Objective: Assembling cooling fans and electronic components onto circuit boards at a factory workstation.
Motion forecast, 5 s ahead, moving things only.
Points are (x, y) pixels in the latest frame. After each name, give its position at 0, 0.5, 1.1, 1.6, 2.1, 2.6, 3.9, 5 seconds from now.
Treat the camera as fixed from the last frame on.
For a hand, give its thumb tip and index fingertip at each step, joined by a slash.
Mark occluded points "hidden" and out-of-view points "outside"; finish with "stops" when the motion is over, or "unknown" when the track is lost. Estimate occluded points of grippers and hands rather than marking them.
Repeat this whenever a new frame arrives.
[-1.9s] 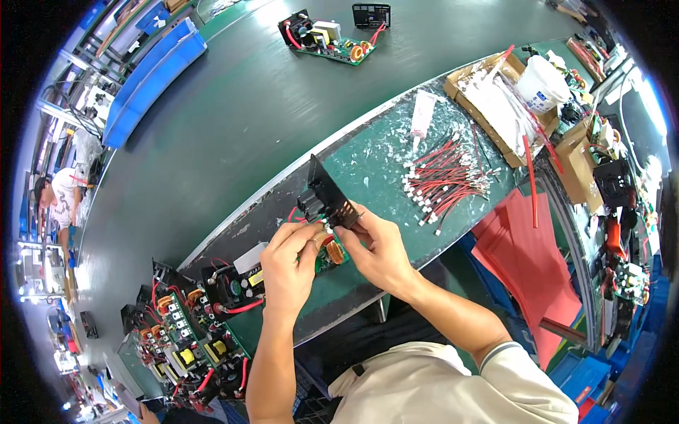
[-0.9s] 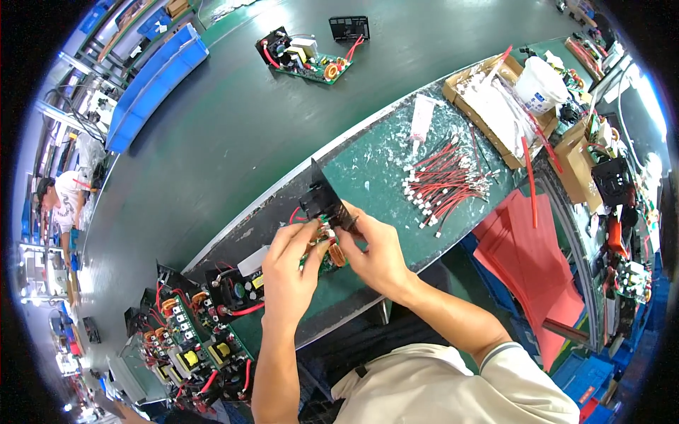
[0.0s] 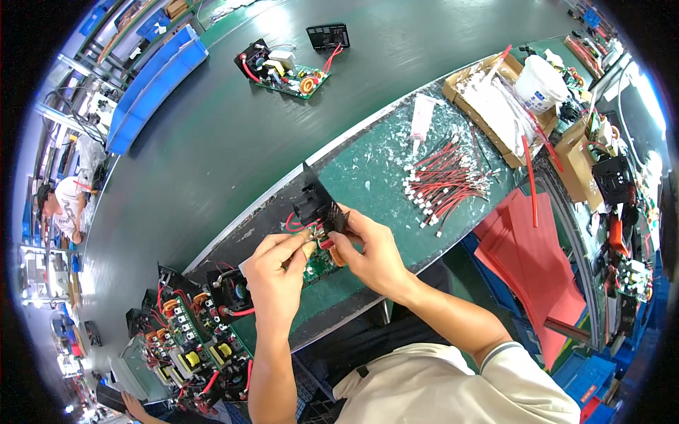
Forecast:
green circuit board with fan: (308, 267) (308, 267) (308, 267) (278, 272) (282, 263) (277, 270) (277, 270) (283, 267)
black end panel with sockets: (319, 199) (310, 204) (312, 199) (318, 185) stops
long red brush: (532, 181) (532, 181) (532, 181) (532, 181) (532, 181) (532, 181) (544, 140) (382, 343)
left hand: (305, 248)/(303, 231) (306, 244)/(310, 231) (308, 245)/(299, 221) (321, 284)/(267, 245) (318, 278)/(270, 247) (306, 322)/(285, 310) (306, 307)/(294, 305) (319, 290)/(282, 270)
right hand: (334, 232)/(330, 201) (335, 240)/(324, 204) (338, 224)/(330, 197) (338, 278)/(325, 225) (333, 274)/(328, 226) (498, 224)/(507, 211) (519, 133)/(517, 122) (374, 285)/(364, 277)

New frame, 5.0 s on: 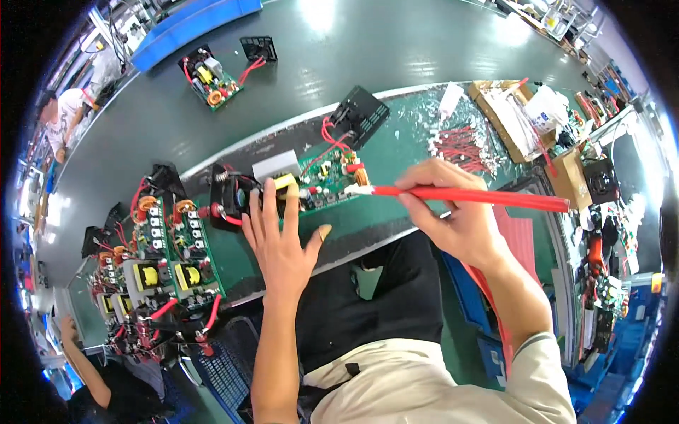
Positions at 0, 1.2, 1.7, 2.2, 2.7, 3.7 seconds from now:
long red brush: (462, 196) (404, 229) (404, 230) (393, 232) (395, 233) (499, 227)
left hand: (323, 227)/(293, 189) (325, 226)/(308, 186) (327, 227)/(307, 187) unknown
right hand: (411, 197)/(406, 183) (375, 203)/(368, 196) (374, 208)/(367, 199) (360, 209)/(351, 200) (373, 218)/(364, 211) (475, 218)/(476, 206)

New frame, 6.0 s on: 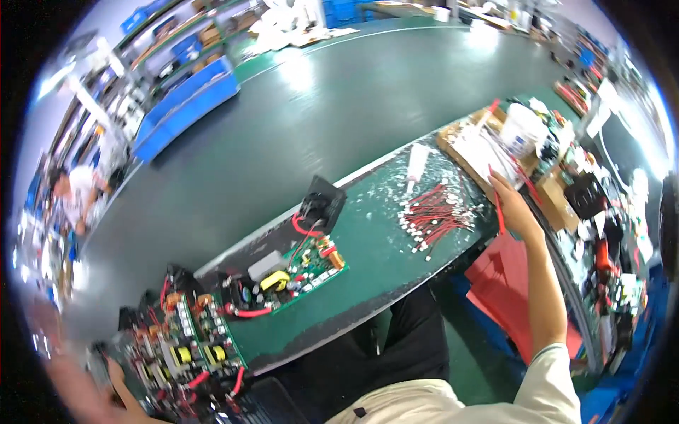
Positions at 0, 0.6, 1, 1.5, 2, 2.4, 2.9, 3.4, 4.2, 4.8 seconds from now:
green circuit board with fan: (281, 278) (281, 278) (283, 277) (262, 148) (190, 188) stops
black end panel with sockets: (321, 205) (321, 205) (321, 201) (282, 100) (217, 147) stops
green circuit board with fan: (154, 360) (154, 360) (154, 360) (154, 360) (154, 360) (163, 363) (163, 351) (220, 310) (285, 318) (292, 320)
black end panel with sockets: hidden hidden hidden hidden hidden hidden hidden (208, 231) (356, 270) (336, 267)
left hand: (90, 338)/(72, 303) (113, 295)/(86, 266) (245, 289)/(201, 253) (238, 161)/(207, 153) (131, 301)/(112, 291) (185, 373)/(163, 364) (174, 367)/(148, 350) (175, 360)/(122, 309) (244, 301)/(244, 255) (252, 302)/(257, 272)
right hand: (501, 199)/(492, 176) (421, 241)/(403, 217) (388, 256)/(376, 246) (394, 269)/(385, 259) (286, 414)/outside outside outside (343, 255)/(336, 239) (379, 279)/(382, 253) (437, 200)/(439, 192)

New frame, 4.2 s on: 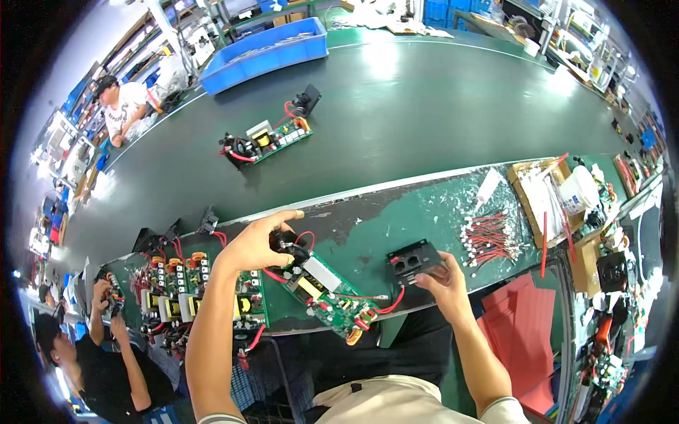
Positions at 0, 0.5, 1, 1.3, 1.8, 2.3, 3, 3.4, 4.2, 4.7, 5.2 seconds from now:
green circuit board with fan: (321, 288) (328, 290) (327, 287) (331, 284) (330, 278) (331, 278) (331, 279) (332, 280) (332, 283) (324, 273) (335, 262)
black end panel with sockets: (416, 262) (398, 254) (398, 254) (398, 254) (398, 254) (398, 254) (398, 254) (398, 254) (398, 254) (434, 254) (446, 233)
white glue tube: (487, 187) (487, 187) (516, 161) (383, 192) (356, 226) (356, 232) (356, 229) (357, 229) (450, 205) (450, 205) (451, 196)
left hand: (287, 261)/(299, 215) (293, 265)/(307, 235) (310, 257)/(316, 245) (304, 261)/(303, 252) (306, 255)/(304, 247) (305, 252)/(306, 242) (304, 253)/(305, 242) (306, 254)/(306, 245) (293, 264)/(292, 207) (270, 270)/(242, 222) (294, 270)/(263, 237)
right hand: (423, 277)/(431, 254) (494, 221)/(496, 214) (516, 158)/(512, 159) (372, 198)/(364, 195) (354, 255)/(335, 235) (353, 260)/(334, 240) (353, 261)/(335, 240) (354, 260)/(337, 240) (431, 276)/(421, 227) (449, 270)/(448, 254) (461, 187)/(466, 180)

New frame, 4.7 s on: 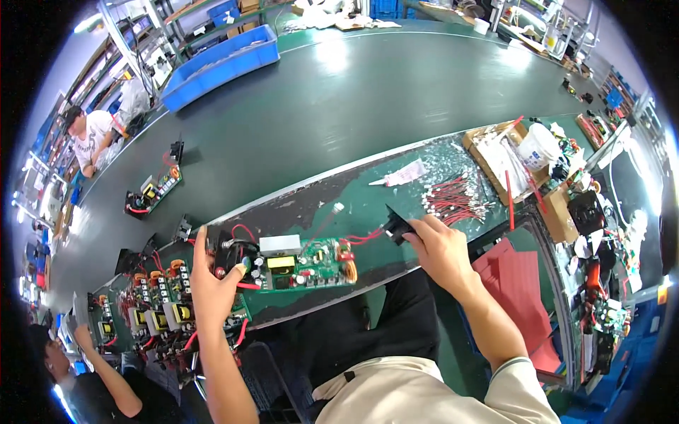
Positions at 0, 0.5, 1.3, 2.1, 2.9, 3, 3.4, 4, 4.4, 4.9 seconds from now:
green circuit board with fan: (292, 264) (302, 252) (317, 242) stops
black end panel with sockets: (398, 226) (410, 208) (419, 208) (412, 202) (412, 202) (412, 202) (402, 195) (385, 196) (379, 200) (374, 202)
white glue tube: (404, 174) (408, 170) (429, 165) stops
left hand: (238, 270)/(204, 226) (262, 267)/(227, 239) (388, 372)/(408, 344) (324, 221)/(324, 212) (340, 241)/(344, 232) (337, 239)/(341, 232) (357, 235)/(358, 224) (356, 228)/(361, 219) stops
right hand: (417, 240)/(413, 224) (418, 160)/(422, 153) (428, 207)/(434, 183) (339, 210)/(334, 208) (352, 233)/(350, 227) (362, 238)/(366, 228) (398, 219)/(404, 217) (379, 222)/(382, 218) (379, 225)/(379, 215) (378, 229)/(380, 208)

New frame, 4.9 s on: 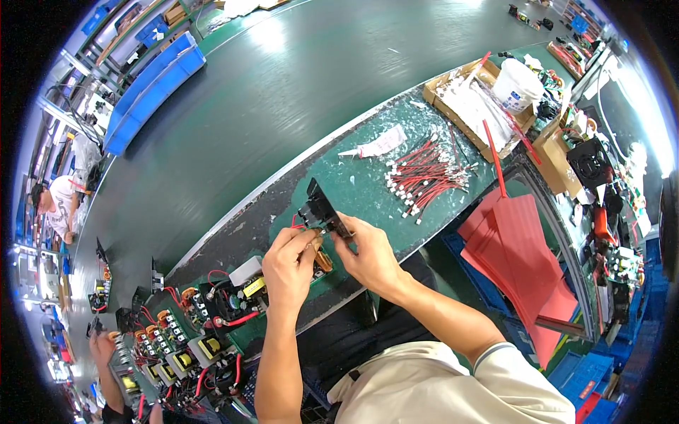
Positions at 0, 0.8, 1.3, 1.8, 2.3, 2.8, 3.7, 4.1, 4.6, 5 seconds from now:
black end panel with sockets: (324, 209) (326, 203) (326, 203) (312, 201) (308, 205) (306, 205) (331, 209) (324, 208) (326, 207) (333, 206)
left hand: (310, 243)/(313, 233) (317, 252)/(318, 240) (303, 248)/(306, 236) (299, 237)/(300, 227) (299, 240)/(300, 229) (297, 240)/(298, 231) (257, 286)/(253, 257) (262, 312)/(248, 280) (270, 319)/(263, 294) (289, 360)/(305, 342)
right hand: (336, 239)/(333, 213) (329, 250)/(331, 251) (336, 231)/(343, 236) (324, 228)/(319, 207) (326, 235)/(318, 205) (325, 234)/(319, 206) (333, 234)/(334, 226) (330, 238)/(332, 228) (333, 236)/(332, 226) (336, 235)/(338, 226)

